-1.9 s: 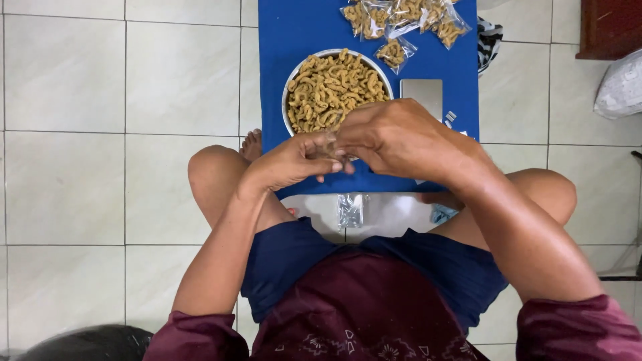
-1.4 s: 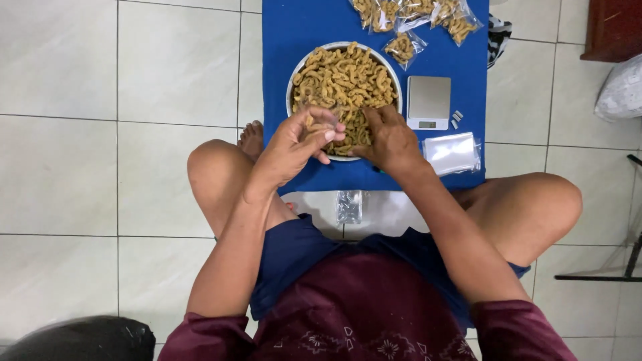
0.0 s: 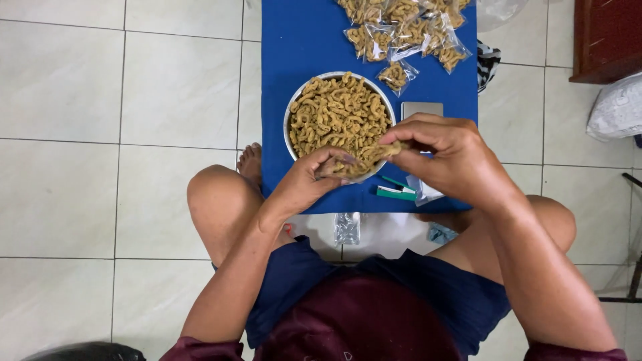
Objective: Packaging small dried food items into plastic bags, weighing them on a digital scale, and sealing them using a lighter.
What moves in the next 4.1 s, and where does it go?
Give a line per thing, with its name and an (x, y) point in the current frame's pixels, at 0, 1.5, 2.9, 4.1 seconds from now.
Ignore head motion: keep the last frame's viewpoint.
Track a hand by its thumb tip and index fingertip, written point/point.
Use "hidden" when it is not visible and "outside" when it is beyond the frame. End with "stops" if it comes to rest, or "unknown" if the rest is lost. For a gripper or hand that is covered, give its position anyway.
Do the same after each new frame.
small clear plastic bag of dried snacks: (347, 166) (342, 169) (342, 200) (335, 197)
left hand: (346, 180)/(351, 157) (351, 189)/(352, 169) (350, 206)/(358, 184) (350, 217)/(358, 200)
right hand: (392, 159)/(384, 146) (373, 134)/(382, 140) (417, 170)/(415, 156) (363, 202)/(347, 179)

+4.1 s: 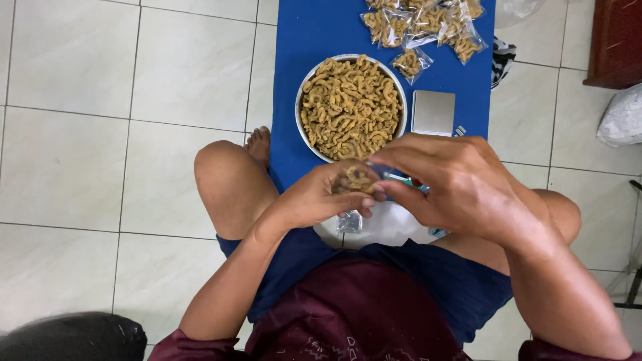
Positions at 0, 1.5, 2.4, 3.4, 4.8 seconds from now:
small clear plastic bag of dried snacks: (357, 179) (366, 179) (362, 180) (361, 174) (329, 147)
left hand: (369, 202)/(378, 186) (372, 196)/(378, 180) (372, 193)/(378, 174) (361, 187)/(367, 156) (350, 166)/(344, 139)
right hand: (388, 184)/(375, 159) (390, 171)/(382, 166) (383, 171)/(375, 162) (364, 160)/(351, 164) (368, 146)/(365, 140)

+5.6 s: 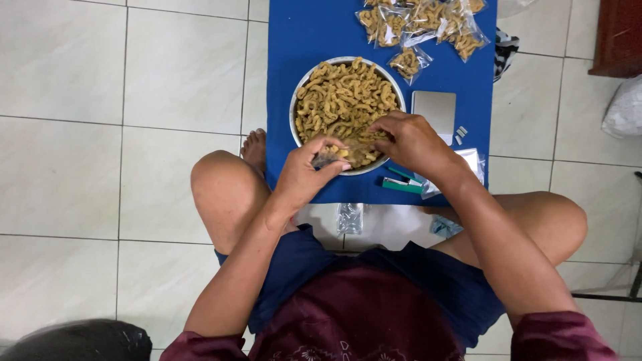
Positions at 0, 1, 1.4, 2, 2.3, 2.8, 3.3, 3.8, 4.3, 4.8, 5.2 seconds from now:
small clear plastic bag of dried snacks: (339, 153) (346, 152) (349, 151) (349, 146) (346, 156) (360, 153) (393, 177) (402, 187) (399, 177) (394, 171) (382, 169)
left hand: (347, 167)/(342, 147) (352, 164)/(350, 142) (356, 166)/(346, 136) (360, 167)/(349, 141) (364, 173)/(359, 143) (376, 168)/(380, 135) (389, 159)/(407, 148) (371, 138)/(420, 156) (404, 185)/(409, 161) (397, 187)/(406, 159) (390, 184)/(394, 161)
right hand: (378, 145)/(373, 135) (364, 148)/(353, 132) (360, 130)/(356, 120) (368, 121)/(358, 118) (354, 138)/(346, 134) (374, 151)/(375, 145) (422, 157)/(414, 150) (425, 155)/(421, 155) (429, 160)/(422, 155) (436, 158)/(412, 144) (409, 153)/(400, 148)

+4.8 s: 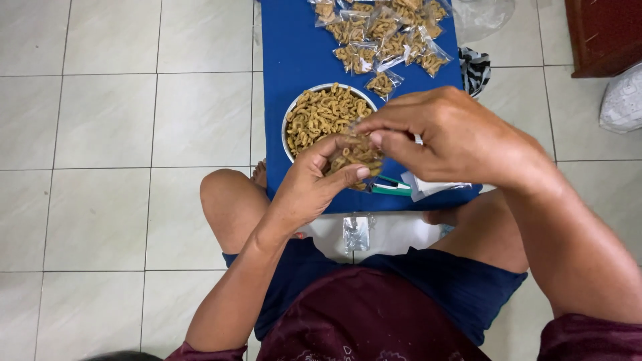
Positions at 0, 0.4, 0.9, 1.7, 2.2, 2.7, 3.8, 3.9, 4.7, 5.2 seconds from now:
small clear plastic bag of dried snacks: (357, 156) (354, 160) (335, 156) (340, 180) (413, 133) (409, 123) stops
left hand: (365, 172)/(371, 148) (363, 173)/(365, 153) (336, 177)/(338, 162) (331, 169)/(333, 171) (311, 140)/(317, 128) (268, 114)/(260, 100) (281, 122)/(284, 118) stops
right hand: (382, 136)/(364, 129) (373, 143)/(365, 140) (349, 121)/(344, 120) (356, 171)/(355, 175) (434, 131)/(432, 131) (426, 123)/(429, 125) (459, 113)/(459, 109) (460, 114)/(460, 108) (467, 113)/(462, 106) (451, 116)/(454, 105)

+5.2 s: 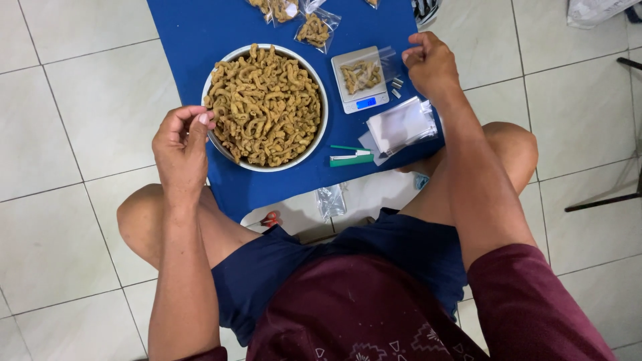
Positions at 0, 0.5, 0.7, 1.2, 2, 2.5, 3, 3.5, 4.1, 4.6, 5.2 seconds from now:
small clear plastic bag of dried snacks: (364, 74) (364, 74) (364, 74) (385, 76) (231, 171) (231, 166) (233, 166) (239, 169) (264, 180) (272, 190) (275, 184)
left hand: (205, 117)/(205, 111) (205, 118)/(206, 111) (207, 120)/(207, 112) (241, 133)/(241, 122) (249, 183)/(243, 162) (257, 173)/(247, 155) (260, 173)/(249, 155) (262, 177)/(250, 156) (282, 193)/(271, 166) (273, 204)/(273, 175) (260, 190)/(261, 171)
right hand: (410, 57)/(412, 40) (404, 62)/(408, 42) (401, 65)/(407, 43) (398, 54)/(382, 29) (313, 126)/(312, 118) (316, 130)/(317, 120) (311, 123)/(313, 112) (319, 113)/(324, 106) (313, 130)/(305, 112) (267, 198)/(247, 190) (283, 171)/(285, 174)

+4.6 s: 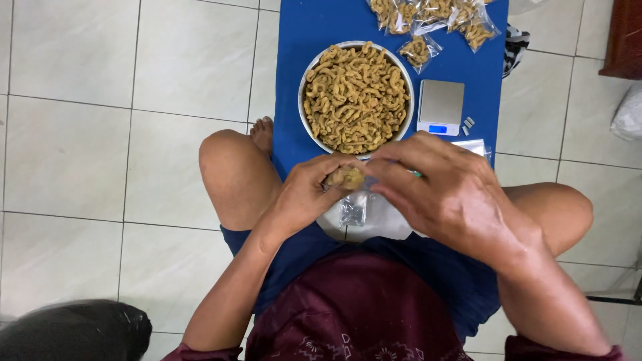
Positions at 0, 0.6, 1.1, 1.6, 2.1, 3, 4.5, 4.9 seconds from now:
small clear plastic bag of dried snacks: (348, 178) (372, 172) (375, 179) (371, 183) (372, 186) (377, 194) (378, 192) (391, 213)
left hand: (347, 191)/(359, 164) (366, 171)/(371, 155) (365, 162)/(375, 162) (365, 155)/(376, 160) (372, 165)/(377, 164) (383, 203)/(388, 170) (368, 174)/(378, 174) (395, 184)/(397, 175)
right hand: (380, 181)/(372, 166) (388, 163)/(387, 166) (387, 163)/(388, 168) (383, 172)/(390, 161) (394, 168)/(390, 177) (396, 201)/(378, 184) (394, 175)/(390, 173) (413, 178)/(404, 176)

